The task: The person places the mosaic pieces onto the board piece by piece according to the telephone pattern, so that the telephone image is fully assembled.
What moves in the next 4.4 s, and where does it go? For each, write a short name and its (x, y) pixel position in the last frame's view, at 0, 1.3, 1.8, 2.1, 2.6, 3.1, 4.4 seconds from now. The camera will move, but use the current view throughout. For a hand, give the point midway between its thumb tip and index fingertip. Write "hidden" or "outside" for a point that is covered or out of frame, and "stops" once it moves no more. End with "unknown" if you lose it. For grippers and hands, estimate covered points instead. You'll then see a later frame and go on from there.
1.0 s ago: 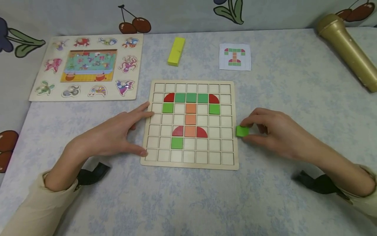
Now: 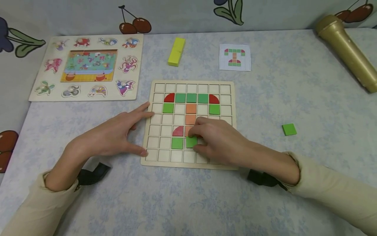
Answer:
green square mosaic tile: (289, 129) (289, 129) (289, 129) (289, 129) (289, 129) (286, 128) (203, 143)
right hand: (195, 145) (203, 144) (249, 132) (271, 130) (290, 130) (291, 130) (205, 146)

